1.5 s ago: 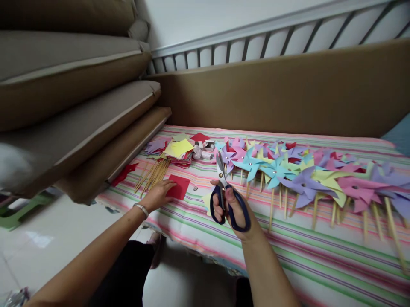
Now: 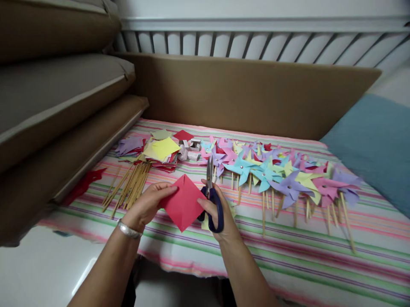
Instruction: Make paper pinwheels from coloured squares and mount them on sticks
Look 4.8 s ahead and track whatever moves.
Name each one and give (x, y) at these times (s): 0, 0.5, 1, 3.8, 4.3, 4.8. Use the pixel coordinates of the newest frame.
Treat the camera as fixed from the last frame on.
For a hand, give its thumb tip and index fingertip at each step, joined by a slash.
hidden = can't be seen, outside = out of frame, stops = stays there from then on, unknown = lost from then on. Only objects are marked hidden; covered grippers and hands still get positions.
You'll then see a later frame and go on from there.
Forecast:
red paper square for a pinwheel: (183, 203) (176, 185) (167, 184) (46, 181) (47, 168) (74, 156)
scissors with dark blue handles: (211, 200) (198, 194) (188, 194) hidden hidden (96, 182)
left hand: (178, 188)/(181, 192) (177, 184)/(178, 179) (168, 188)/(172, 179) (28, 192)/(62, 171) (36, 176)/(53, 164) (72, 162)/(73, 151)
right hand: (200, 198)/(204, 182) (188, 189)/(197, 178) (178, 191)/(185, 179) unknown

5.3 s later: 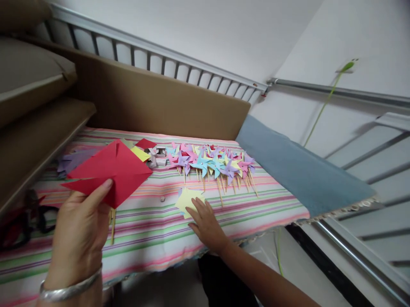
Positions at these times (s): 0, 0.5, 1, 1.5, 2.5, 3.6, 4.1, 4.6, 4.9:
red paper square for a pinwheel: (113, 174) (120, 177) (65, 181) (51, 183) (171, 187) (160, 178) (160, 178) (158, 178) (157, 179)
small stack of pale yellow cut paper squares: (190, 202) (189, 201) (180, 192) (120, 203) (127, 197) stops
left hand: (114, 178)/(107, 171) (122, 179)/(115, 178) (69, 184)/(60, 180) (55, 186)/(40, 179) (163, 186)/(174, 179) (160, 178)/(158, 176) (163, 179)/(161, 180) (162, 179)/(158, 179) (161, 180)/(157, 178)
right hand: (192, 222)/(186, 209) (201, 211)/(187, 204) (193, 198)/(182, 190) (135, 207)/(123, 204) (177, 191)/(173, 179) (176, 187)/(174, 179) (168, 190)/(169, 193) stops

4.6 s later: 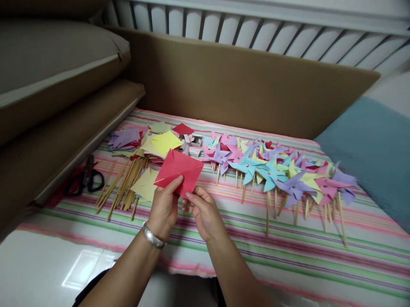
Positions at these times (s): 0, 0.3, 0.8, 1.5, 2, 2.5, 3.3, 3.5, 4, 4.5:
red paper square for a pinwheel: (180, 172) (178, 173) (174, 172) (173, 173) (181, 174) (184, 175) (192, 182) (193, 182) (194, 186) (200, 191)
left hand: (183, 176)/(180, 173) (182, 176)/(179, 171) (178, 175)/(175, 169) (175, 173)/(172, 171) (183, 177)/(182, 178) (183, 178)/(183, 176) (194, 184)/(194, 184) (197, 187)/(196, 182) (195, 189)/(194, 182) (201, 192)/(201, 187)
right hand: (187, 193)/(188, 191) (185, 193)/(187, 194) (183, 193)/(187, 201) (191, 189)/(193, 201) (187, 196)/(179, 193) (187, 194)/(183, 195) (197, 189)/(196, 191) (197, 188)/(197, 190) (203, 187)/(212, 170) (202, 188)/(207, 174)

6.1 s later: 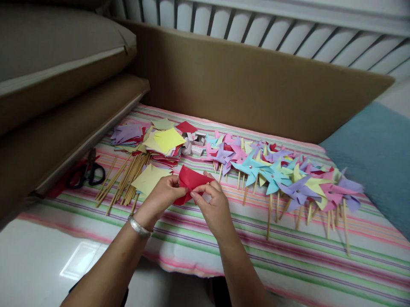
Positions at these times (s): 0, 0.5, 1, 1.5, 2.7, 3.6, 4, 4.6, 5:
red paper square for a pinwheel: (191, 183) (192, 185) (195, 194) (201, 206) (182, 179) (180, 182) (188, 188) (189, 189) (194, 205)
left hand: (190, 192)/(189, 189) (194, 191)/(190, 191) (192, 201)/(194, 199) (199, 207)/(196, 202) (182, 175)/(180, 173) (183, 180)/(182, 179) (192, 188)/(190, 187) (191, 191)/(191, 189) (193, 206)/(191, 208)
right hand: (194, 192)/(193, 193) (195, 191)/(194, 194) (204, 194)/(208, 171) (200, 202)/(200, 176) (204, 189)/(203, 172) (193, 192)/(190, 192) (194, 190)/(192, 192) (194, 191)/(194, 193) (200, 204)/(194, 184)

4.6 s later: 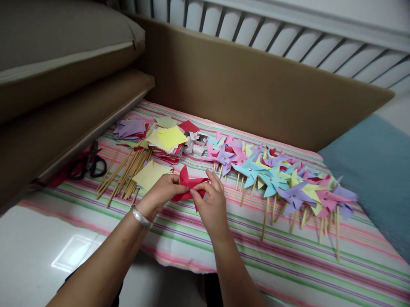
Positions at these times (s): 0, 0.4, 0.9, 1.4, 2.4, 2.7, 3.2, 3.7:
red paper square for a pinwheel: (190, 187) (194, 202) (202, 192) (195, 188) (175, 178) (177, 179) (188, 184) (188, 185)
left hand: (192, 189)/(191, 187) (193, 203)/(191, 205) (200, 186)/(195, 175) (198, 185)/(197, 185) (177, 177)/(177, 176) (180, 178)/(178, 178) (191, 187)/(192, 184) (192, 188)/(191, 187)
right hand: (195, 189)/(194, 191) (200, 202)/(195, 182) (204, 188)/(210, 177) (197, 185)/(205, 177) (189, 193)/(183, 190) (187, 193)/(182, 193) (193, 189)/(191, 191) (193, 189)/(193, 191)

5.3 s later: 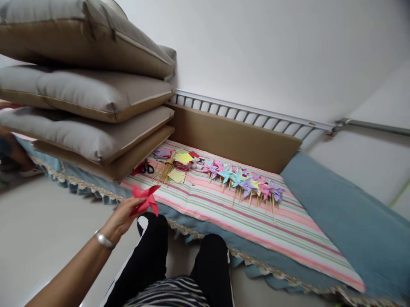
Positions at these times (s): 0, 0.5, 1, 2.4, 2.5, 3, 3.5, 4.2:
red paper square for a pinwheel: (146, 200) (138, 211) (121, 207) (165, 191) (167, 189) (168, 188) (176, 189) (178, 188)
left hand: (147, 200)/(145, 201) (136, 211)/(136, 211) (122, 206)/(124, 204) (166, 191)/(165, 193) (168, 188)/(167, 190) (172, 187)/(172, 187) (179, 188)/(179, 187) (181, 189)/(181, 186)

